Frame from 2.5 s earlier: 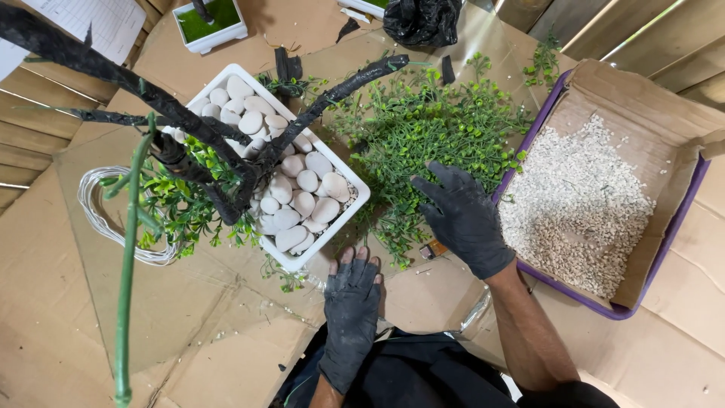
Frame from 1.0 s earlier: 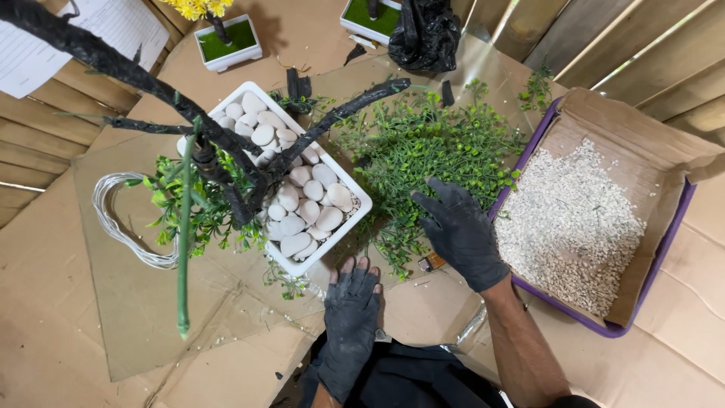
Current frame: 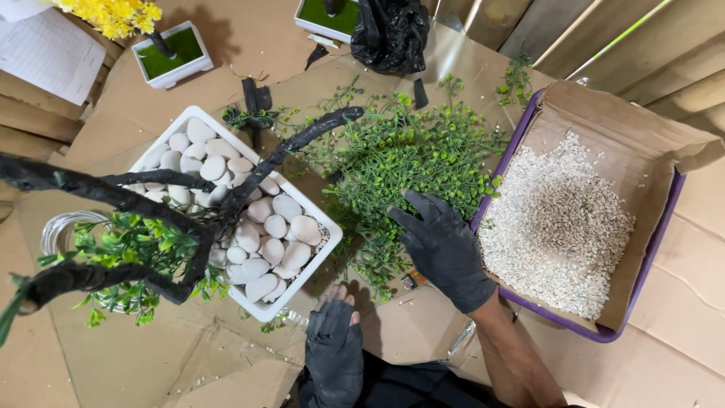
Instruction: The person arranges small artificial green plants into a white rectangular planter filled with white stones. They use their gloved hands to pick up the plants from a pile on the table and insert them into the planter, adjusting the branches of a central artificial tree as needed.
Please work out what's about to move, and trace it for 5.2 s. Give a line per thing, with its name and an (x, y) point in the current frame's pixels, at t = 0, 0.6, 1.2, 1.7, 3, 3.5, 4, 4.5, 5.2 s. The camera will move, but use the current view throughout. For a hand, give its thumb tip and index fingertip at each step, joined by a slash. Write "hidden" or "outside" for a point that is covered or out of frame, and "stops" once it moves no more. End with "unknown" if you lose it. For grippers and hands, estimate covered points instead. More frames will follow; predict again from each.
bunch of artificial green foliage: (408, 170) (408, 170) (397, 179) (399, 164) (356, 160) (365, 171) (367, 168) (372, 164) (372, 164)
left hand: (356, 315)/(352, 299) (418, 242)/(414, 213) (417, 244)/(414, 214) (414, 252)/(407, 223) (375, 280)/(374, 266) (375, 290)/(372, 269) (382, 282)/(378, 255) (357, 304)/(353, 291) (395, 280)/(391, 257)
right hand: (407, 235)/(391, 211) (407, 240)/(407, 205) (442, 181)/(432, 160) (430, 134)/(435, 113) (397, 221)/(388, 186) (413, 206)/(399, 196) (399, 184)/(382, 157) (446, 209)/(449, 192) (461, 208)/(456, 197)

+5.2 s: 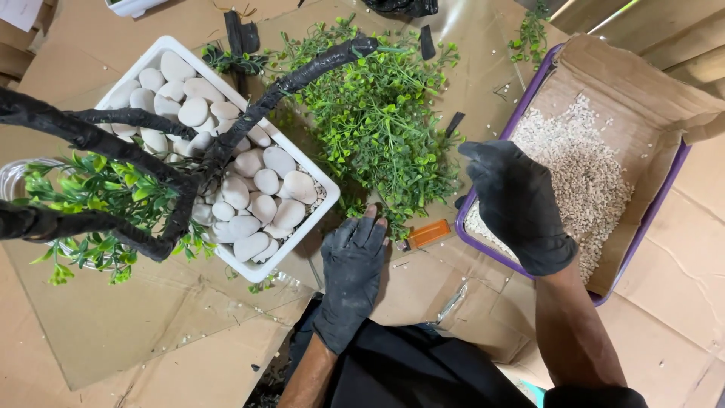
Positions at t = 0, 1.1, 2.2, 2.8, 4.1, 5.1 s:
small artificial leafy sprig: hidden (480, 157) (357, 236) (340, 286) (289, 336) (261, 326)
left hand: (389, 243)/(386, 219) (407, 185)/(412, 159) (385, 260)/(382, 250) (379, 311)/(375, 295) (318, 352)/(332, 338) (311, 321)/(313, 339)
right hand: (467, 168)/(462, 157) (529, 172)/(537, 171) (421, 266)/(421, 250) (388, 303)/(387, 292) (327, 359)/(338, 351) (312, 361)/(316, 343)

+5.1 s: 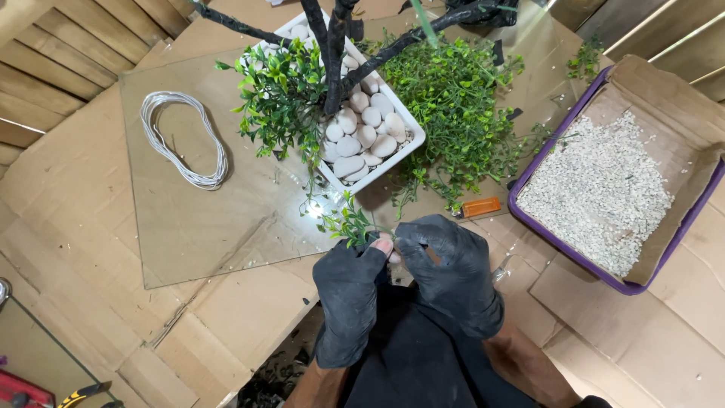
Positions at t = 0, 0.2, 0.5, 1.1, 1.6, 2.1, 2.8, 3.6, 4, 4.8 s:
small artificial leafy sprig: (351, 223) (351, 217) (353, 213) (366, 197) (378, 191) (317, 229) (285, 195) stops
left hand: (383, 240)/(381, 258) (379, 234)/(377, 235) (388, 224)/(390, 222) (396, 214)/(407, 214) (390, 210)/(405, 220) (344, 234)/(349, 240) (312, 201)/(299, 217) (306, 208)/(299, 213) (319, 218)/(316, 221) (429, 233)/(424, 215)
right hand: (401, 243)/(405, 230) (399, 238)/(403, 224) (408, 226)/(411, 217) (422, 210)/(423, 210) (427, 201)/(425, 210) (439, 199)/(443, 193) (437, 204)/(445, 169) (445, 181)/(459, 150) (481, 159)/(489, 145) (481, 193)/(492, 183)

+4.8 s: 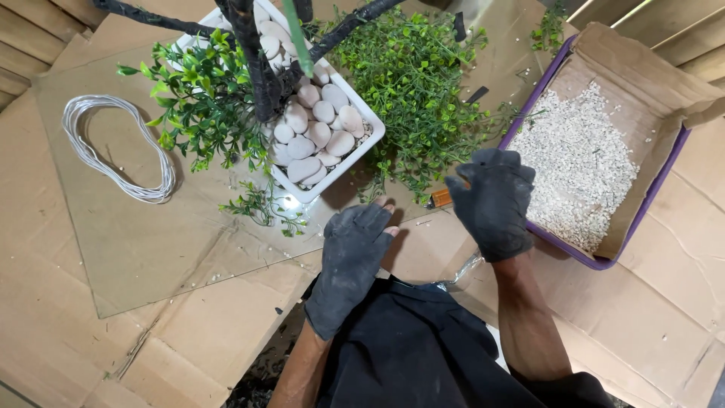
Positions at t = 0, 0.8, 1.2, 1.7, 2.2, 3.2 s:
small artificial leafy sprig: hidden (419, 172) (436, 165) (424, 185) (391, 221) (391, 220)
left hand: (400, 229)/(395, 211) (405, 206)/(402, 184) (405, 206)/(400, 184) (403, 217)/(384, 187) (388, 217)/(366, 192) (364, 209)/(360, 201)
right hand: (452, 181)/(462, 170) (427, 173)/(437, 149) (449, 152)/(456, 143) (433, 146)/(443, 136) (382, 202)/(377, 197) (383, 231)/(382, 192)

